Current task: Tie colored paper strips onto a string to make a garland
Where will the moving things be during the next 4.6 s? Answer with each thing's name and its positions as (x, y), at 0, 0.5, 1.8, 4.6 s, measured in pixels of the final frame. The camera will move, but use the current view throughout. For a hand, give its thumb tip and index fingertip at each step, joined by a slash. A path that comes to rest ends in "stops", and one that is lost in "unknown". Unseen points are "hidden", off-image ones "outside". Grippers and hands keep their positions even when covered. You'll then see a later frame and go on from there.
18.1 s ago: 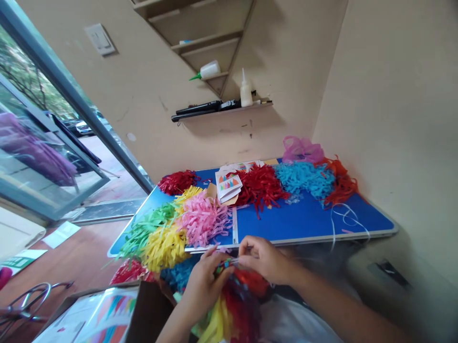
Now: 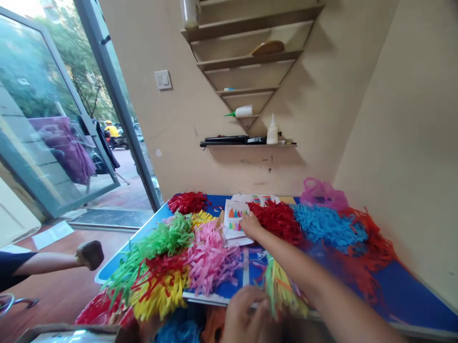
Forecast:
multicolored paper tassel bundle: (284, 288) (284, 288) (275, 293) (266, 315)
white packaging pouch with garland picture: (236, 219) (237, 221) hidden (284, 336)
left hand: (265, 302)/(270, 307) (266, 280)/(269, 286) unknown
right hand: (241, 231)/(240, 224) (241, 227)/(241, 221) (296, 299)/(285, 279) outside/(292, 317)

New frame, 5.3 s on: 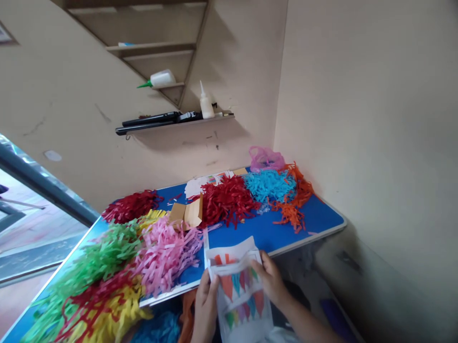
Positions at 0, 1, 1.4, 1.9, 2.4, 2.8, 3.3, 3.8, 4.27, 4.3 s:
multicolored paper tassel bundle: (229, 265) (233, 258) (233, 260) (238, 257) (236, 258) (235, 257) (233, 265) (234, 275) stops
white packaging pouch with garland picture: (239, 293) (242, 292) (243, 294) (246, 293) (244, 295) (243, 295) (242, 297) (243, 305) (240, 297) (240, 297)
left hand: (218, 275)/(218, 266) (214, 263)/(219, 257) (215, 266)/(217, 253) (226, 255)/(226, 245) (224, 258)/(227, 248) (220, 260)/(223, 253) (213, 270)/(216, 265) (212, 280)/(217, 278) (218, 269)/(224, 260) (218, 270)/(224, 261)
right hand: (252, 261)/(249, 257) (256, 253)/(250, 251) (256, 253)/(251, 239) (245, 250)/(250, 246) (241, 250)/(239, 253) (253, 245)/(246, 246) (253, 251)/(249, 250) (259, 259)/(252, 256) (246, 259)/(242, 251) (246, 258)/(242, 251)

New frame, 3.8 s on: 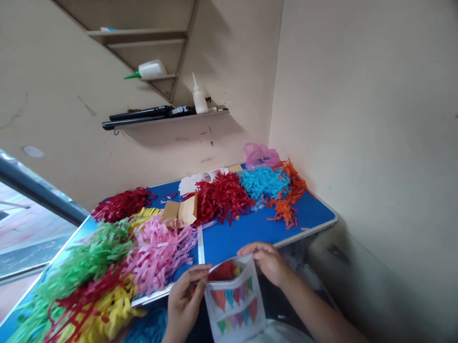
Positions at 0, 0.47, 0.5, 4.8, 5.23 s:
white packaging pouch with garland picture: (235, 301) (232, 294) (232, 293) (264, 286) (264, 278)
left hand: (204, 277)/(209, 275) (210, 266)/(217, 257) (210, 267)/(216, 258) unknown
right hand: (251, 256)/(245, 252) (238, 255)/(235, 247) (238, 255)/(235, 248) (268, 327)/(248, 310) (274, 312)/(252, 294)

